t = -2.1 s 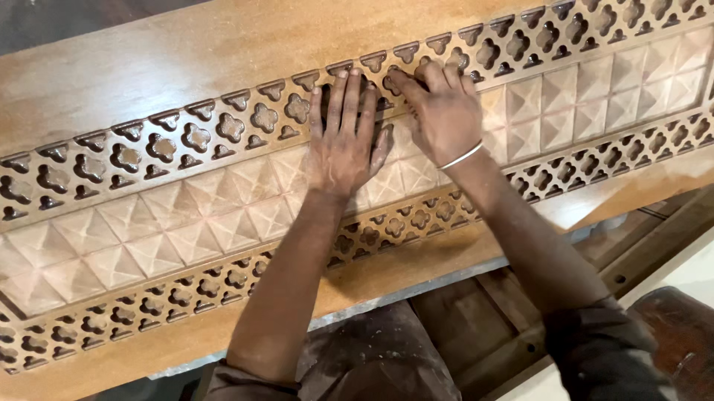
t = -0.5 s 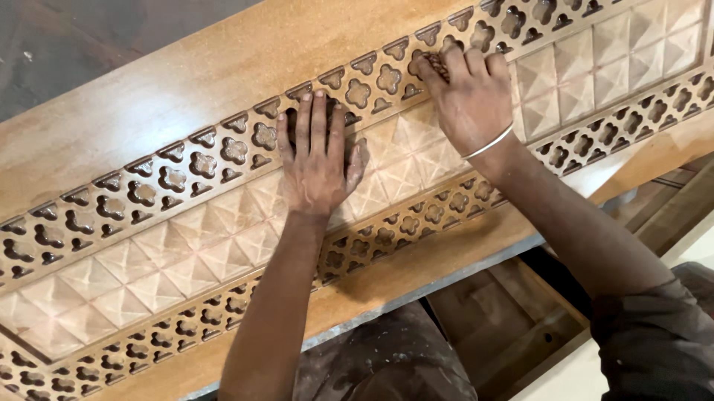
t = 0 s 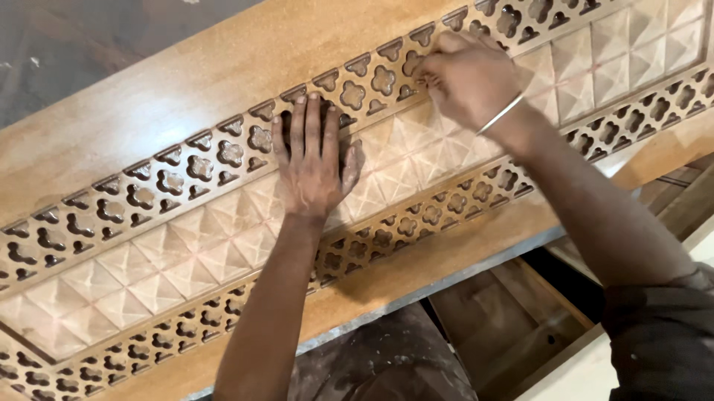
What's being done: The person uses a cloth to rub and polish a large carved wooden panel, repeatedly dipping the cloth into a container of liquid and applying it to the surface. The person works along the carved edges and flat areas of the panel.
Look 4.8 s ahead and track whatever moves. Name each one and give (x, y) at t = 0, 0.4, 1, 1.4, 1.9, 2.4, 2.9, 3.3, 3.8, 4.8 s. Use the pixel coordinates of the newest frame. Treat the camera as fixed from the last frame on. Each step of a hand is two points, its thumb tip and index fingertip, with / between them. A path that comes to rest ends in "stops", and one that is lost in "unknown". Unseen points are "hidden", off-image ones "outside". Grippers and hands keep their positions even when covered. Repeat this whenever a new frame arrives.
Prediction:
brown striped cloth: (431, 79) (451, 97) (482, 79) (457, 88) (448, 86) (438, 91) (516, 66) (503, 55) (604, 1) (521, 23)
right hand: (438, 77)/(426, 62) (440, 96)/(441, 82) (462, 71)/(454, 62) (437, 87)/(440, 75) (442, 86)/(444, 78) (440, 80)/(438, 78) (516, 76)/(528, 34) (494, 66)/(504, 36) (600, 2)/outside (505, 54)/outside

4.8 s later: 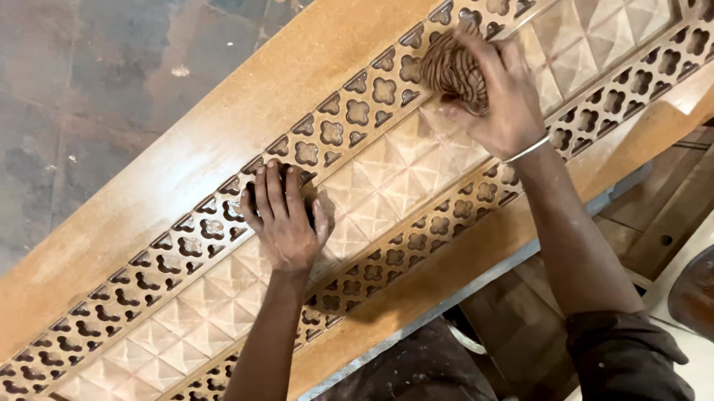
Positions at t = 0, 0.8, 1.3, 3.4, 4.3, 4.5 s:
brown striped cloth: (453, 69) (451, 29) (494, 35) (477, 30) (479, 57) (475, 54)
left hand: (312, 200)/(288, 170) (315, 200)/(290, 169) (315, 198)/(289, 168) (313, 195)/(289, 164) (401, 154)/(381, 112) (403, 154)/(379, 112)
right hand: (446, 98)/(478, 39) (448, 43)/(458, 19) outside/(494, 4) (478, 48)/(480, 4) (485, 61)/(486, 37) (479, 37)/(477, 30)

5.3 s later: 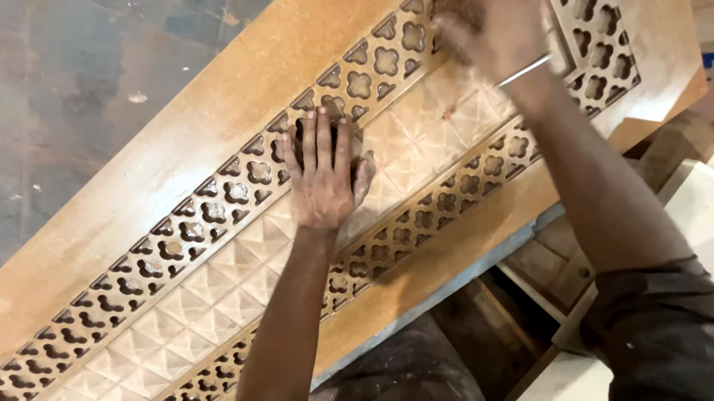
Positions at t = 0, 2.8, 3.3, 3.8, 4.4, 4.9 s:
brown striped cloth: (460, 18) (493, 2) outside outside (398, 137) (322, 240)
left hand: (364, 159)/(341, 119) (360, 153)/(338, 116) (360, 161)/(338, 122) (362, 157)/(341, 119) (365, 184)/(338, 137) (321, 257)/(305, 239)
right hand: (452, 25)/(456, 6) (482, 17)/(483, 3) unknown

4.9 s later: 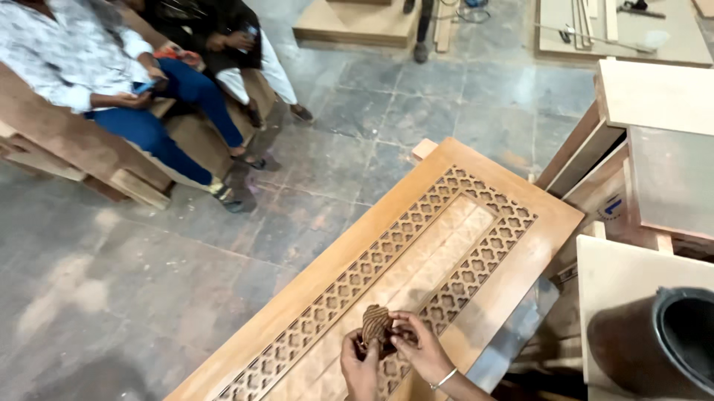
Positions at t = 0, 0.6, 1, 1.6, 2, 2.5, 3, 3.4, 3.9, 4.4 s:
brown striped cloth: (376, 326) (333, 336) (304, 326) (329, 286) (284, 305) (278, 257) (306, 192) (276, 226) (282, 340) (325, 354)
left hand: (376, 338)/(368, 329) (337, 355)/(329, 334) (277, 327)/(282, 311) (267, 284)/(276, 276) (191, 326)/(208, 309) (206, 337)/(219, 317) (217, 363)/(226, 358) (178, 400)/(202, 388) (220, 370)/(242, 339) (280, 334)/(281, 307)
right hand: (392, 342)/(391, 319) (346, 323)/(355, 323) (313, 307)/(312, 277) (350, 245)/(343, 248) (338, 256)/(333, 260) (290, 161)/(269, 164) (334, 60)/(322, 41) (272, 144)/(262, 73) (305, 323)/(302, 267) (372, 314)/(356, 342)

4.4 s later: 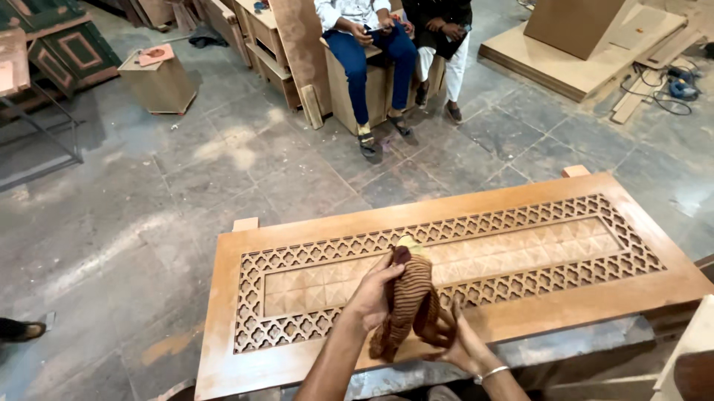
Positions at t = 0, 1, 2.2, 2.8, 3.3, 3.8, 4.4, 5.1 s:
brown striped cloth: (411, 301) (387, 305) (441, 309) (580, 380) outside outside outside outside
left hand: (401, 266)/(408, 249) (373, 283)/(383, 278) (425, 302)/(420, 293) (542, 354)/(548, 355) outside outside outside outside
right hand: (457, 300)/(428, 310) (407, 281)/(392, 267) (459, 315)/(446, 304) (593, 396)/(596, 371) outside outside outside outside

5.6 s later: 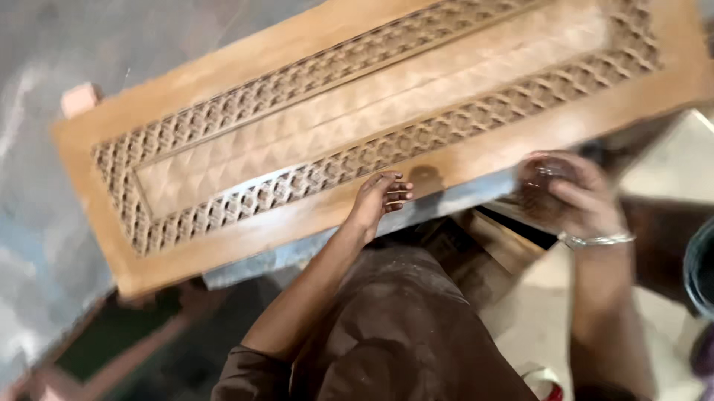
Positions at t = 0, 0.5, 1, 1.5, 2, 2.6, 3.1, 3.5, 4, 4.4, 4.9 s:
brown striped cloth: (547, 189) (273, 129) (251, 128) (243, 126) (174, 152) (142, 145) (152, 157) (162, 168) (213, 175) (202, 170) (198, 161)
left hand: (390, 176)/(398, 177) (236, 188)/(229, 183) (185, 170)/(168, 159) (170, 177)/(144, 167) (159, 187)/(126, 178) (157, 194)/(127, 179) (158, 194)/(127, 178) (159, 194)/(131, 180) (186, 194)/(164, 180) (183, 195)/(159, 181) (176, 186)/(151, 170)
right hand: (553, 184)/(540, 156) (290, 137)/(274, 120) (248, 134)/(242, 127) (248, 136)/(232, 123) (180, 155)/(164, 147) (151, 152)/(135, 147) (155, 163)/(149, 164) (169, 173)/(161, 174) (231, 178)/(208, 180) (196, 176)/(200, 168) (194, 167)/(200, 154)

